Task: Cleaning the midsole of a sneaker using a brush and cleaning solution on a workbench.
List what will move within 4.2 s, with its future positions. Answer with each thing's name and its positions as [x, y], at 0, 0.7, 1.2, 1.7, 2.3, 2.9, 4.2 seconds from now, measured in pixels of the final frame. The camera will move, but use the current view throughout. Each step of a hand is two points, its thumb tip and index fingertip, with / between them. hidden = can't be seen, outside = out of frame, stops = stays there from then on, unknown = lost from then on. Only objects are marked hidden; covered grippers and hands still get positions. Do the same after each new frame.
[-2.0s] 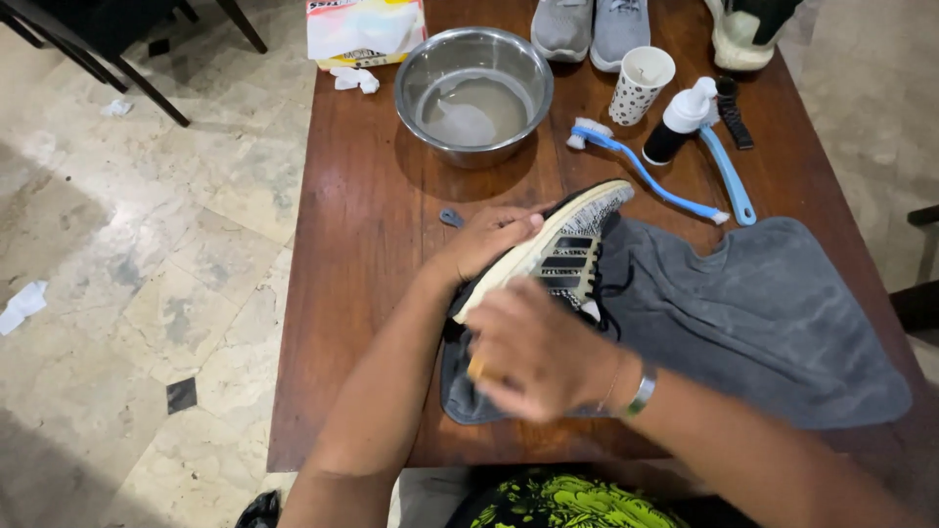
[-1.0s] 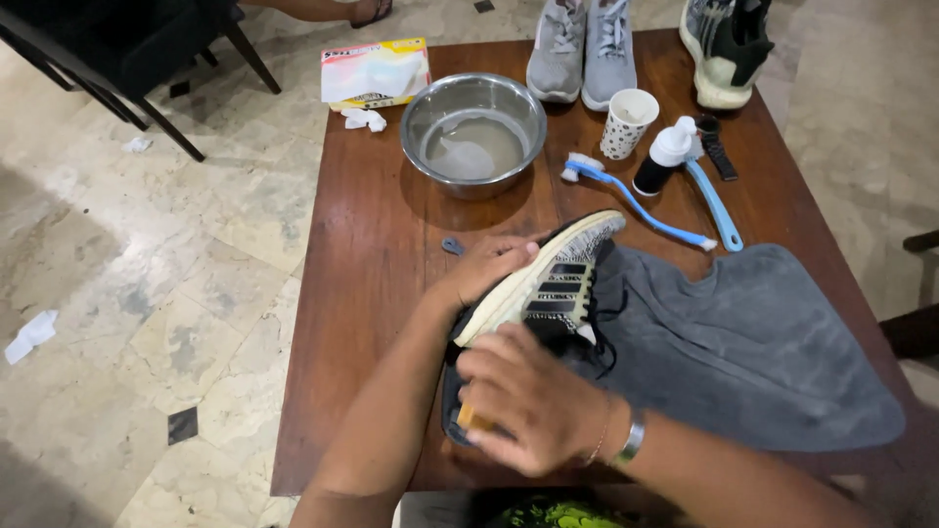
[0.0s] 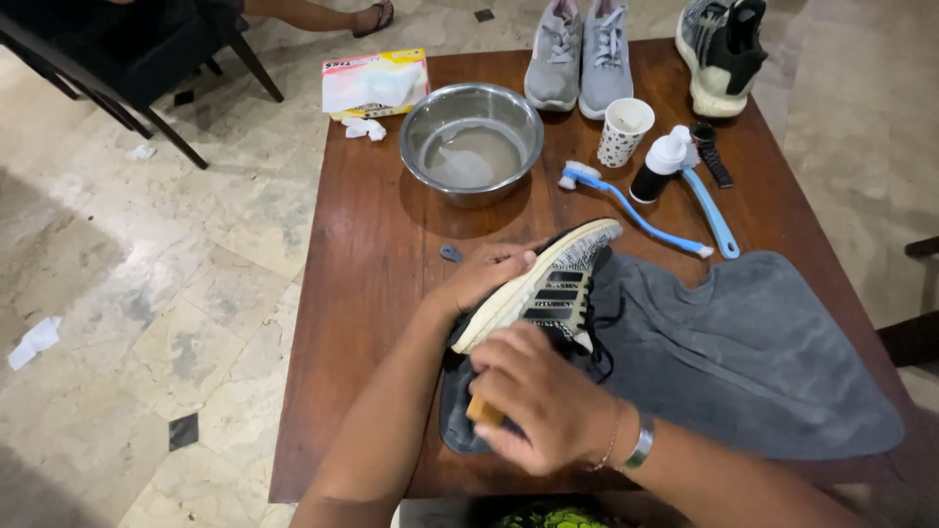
black and white knit sneaker with cream midsole: [540, 295] [533, 308] [528, 310] [526, 304] [535, 307] [534, 305] [540, 300]
small wooden scrub brush: [486, 409] [568, 268] [550, 270] [536, 314] [585, 253] [572, 267] [473, 439]
left hand: [542, 258]/[549, 257] [534, 259]/[530, 286] [529, 266]/[537, 266] [539, 258]/[544, 262] [538, 265]/[545, 267] [533, 263]/[541, 265] [537, 261]/[544, 256]
right hand: [474, 429]/[482, 400] [570, 268]/[577, 268] [544, 297]/[554, 271] [533, 326]/[528, 303] [574, 268]/[579, 250] [560, 276]/[566, 260] [467, 465]/[451, 433]

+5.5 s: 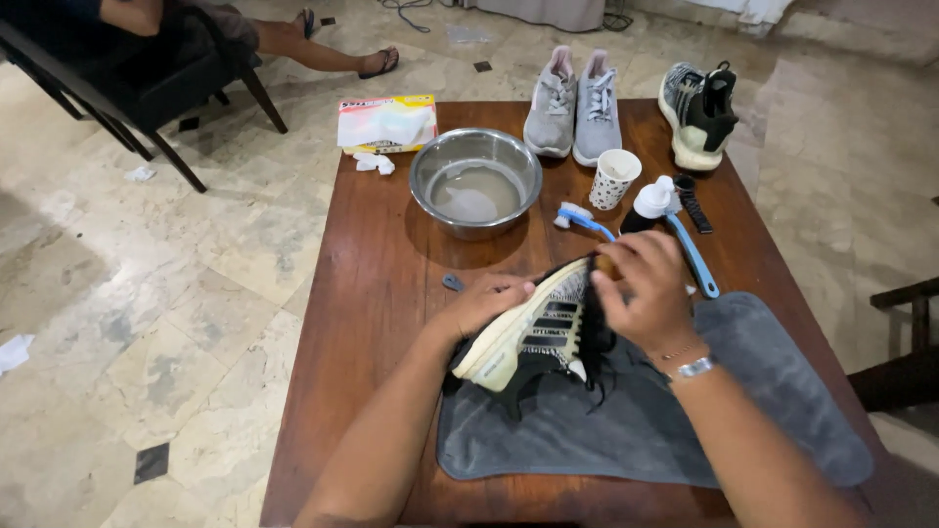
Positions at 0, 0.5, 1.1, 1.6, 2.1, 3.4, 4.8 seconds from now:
small wooden scrub brush: [605, 268] [589, 288] [607, 276] [601, 275] [588, 287] [491, 428] [590, 283]
left hand: [533, 286]/[535, 307] [534, 291]/[538, 293] [543, 287]/[546, 286] [539, 288]/[544, 289] [534, 286]/[542, 301] [540, 286]/[544, 287] [539, 289]/[545, 285]
right hand: [596, 271]/[599, 251] [581, 295]/[581, 279] [594, 283]/[599, 263] [591, 281]/[594, 268] [583, 288]/[587, 285] [486, 448]/[475, 427] [578, 290]/[585, 281]

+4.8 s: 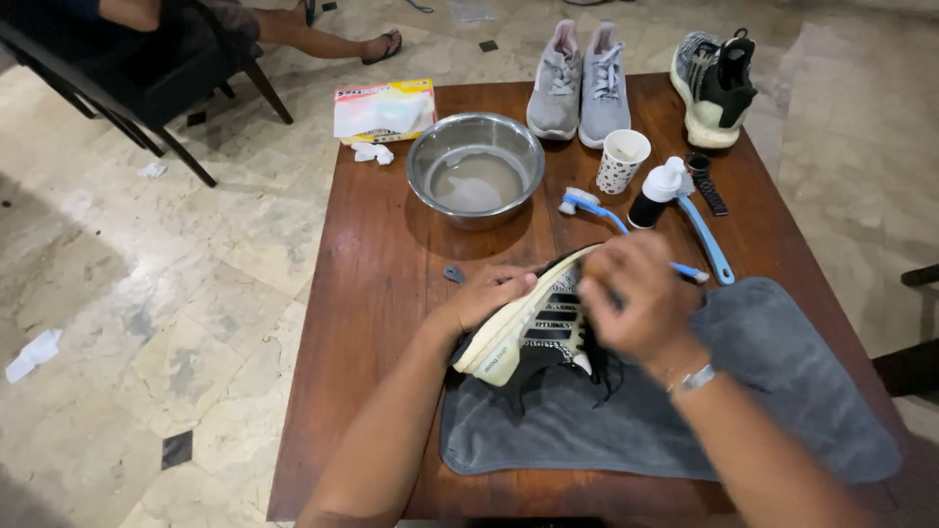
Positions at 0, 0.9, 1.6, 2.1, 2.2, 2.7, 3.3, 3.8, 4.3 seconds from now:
black and white knit sneaker with cream midsole: [541, 321] [529, 323] [541, 318] [541, 319] [531, 319] [540, 320] [527, 308] [531, 314] [540, 317]
small wooden scrub brush: [593, 273] [559, 317] [614, 269] [620, 263] [558, 328] [610, 274] [537, 349] [567, 313] [591, 292]
right hand: [581, 281]/[588, 271] [556, 321]/[549, 305] [607, 273]/[611, 265] [608, 270]/[614, 248] [558, 336]/[553, 326] [600, 275]/[606, 261] [531, 355]/[523, 334] [565, 311]/[563, 307] [582, 287]/[588, 286]

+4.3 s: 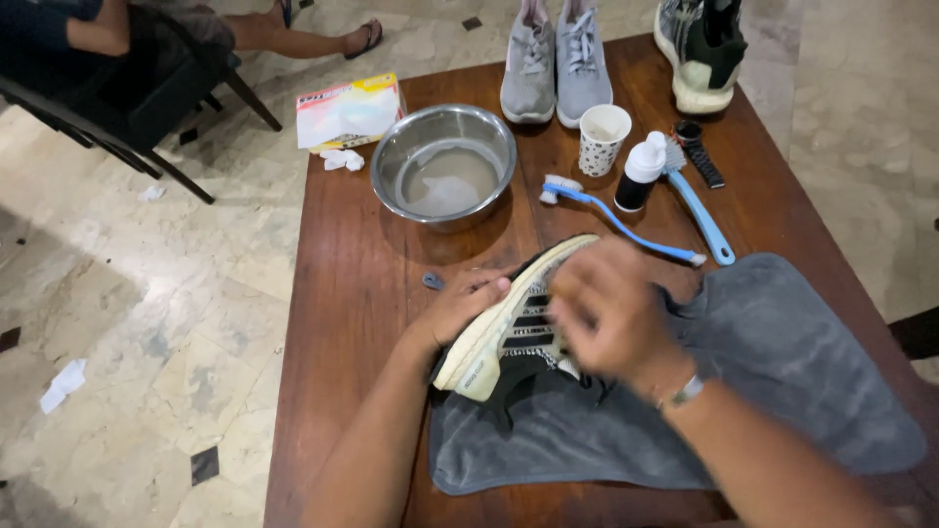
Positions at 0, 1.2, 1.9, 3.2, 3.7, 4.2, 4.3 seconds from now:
small wooden scrub brush: [562, 299] [502, 391] [517, 364] [515, 345] [531, 338] [540, 321] [496, 403]
right hand: [552, 295]/[559, 293] [488, 410]/[482, 387] [513, 377]/[499, 356] [507, 364]/[505, 343] [527, 345]/[529, 337] [540, 326]/[539, 319] [494, 428]/[496, 413]

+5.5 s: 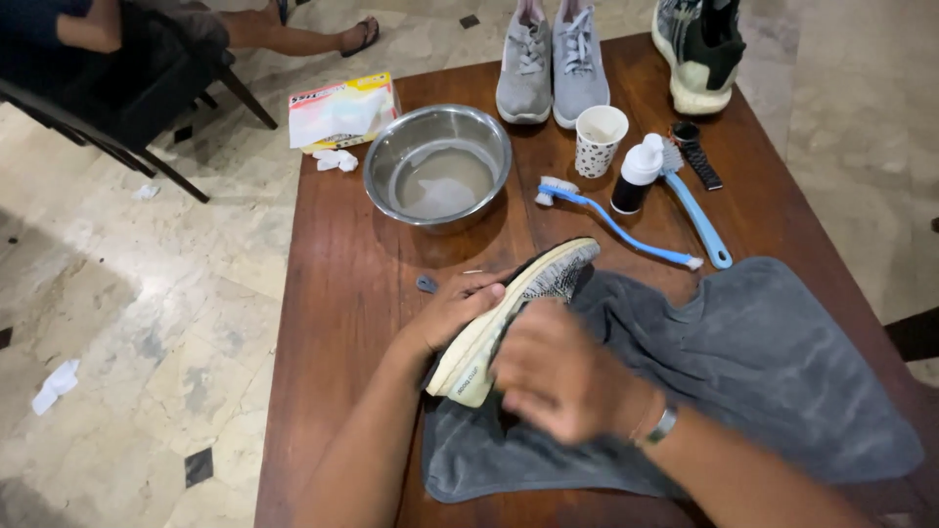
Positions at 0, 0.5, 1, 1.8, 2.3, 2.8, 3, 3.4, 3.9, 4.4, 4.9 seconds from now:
black and white knit sneaker with cream midsole: [509, 312] [508, 311] [507, 314] [504, 314] [506, 315] [506, 318] [514, 313] [514, 315] [512, 333] stops
small wooden scrub brush: [505, 381] [498, 387] [499, 377] [514, 356] [528, 341] [526, 337] [473, 423] [481, 423] [522, 411] [532, 424] [535, 340]
right hand: [497, 393]/[485, 374] [497, 400]/[495, 394] [498, 394]/[503, 387] [502, 372]/[503, 348] [517, 356]/[517, 331] [522, 355]/[527, 345] [469, 441]/[475, 423] [473, 445]/[478, 424] [512, 431]/[503, 401] [519, 445]/[516, 416] [517, 355]/[519, 329]

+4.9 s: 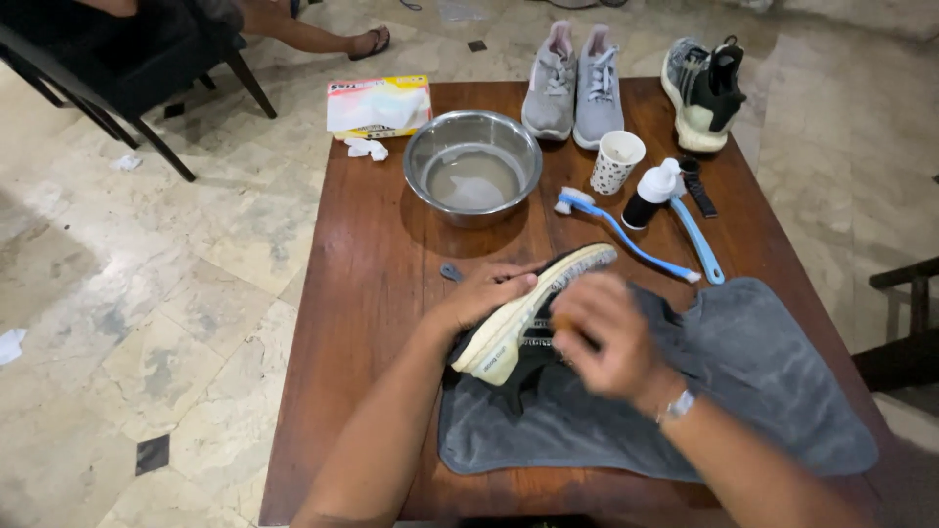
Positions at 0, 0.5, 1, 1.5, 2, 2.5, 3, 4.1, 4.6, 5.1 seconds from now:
black and white knit sneaker with cream midsole: [533, 318] [532, 317] [521, 308] [521, 302] [519, 301] [531, 317] stops
small wooden scrub brush: [565, 323] [571, 298] [534, 326] [522, 335] [517, 342] [567, 304] [615, 276] [593, 297] [592, 303] [586, 309]
right hand: [548, 335]/[550, 313] [553, 304]/[557, 285] [528, 328]/[538, 333] [514, 338]/[517, 338] [500, 351]/[504, 332] [554, 306]/[560, 295] [601, 279]/[611, 261] [579, 304]/[584, 281] [578, 310]/[584, 291] [572, 316]/[577, 296]

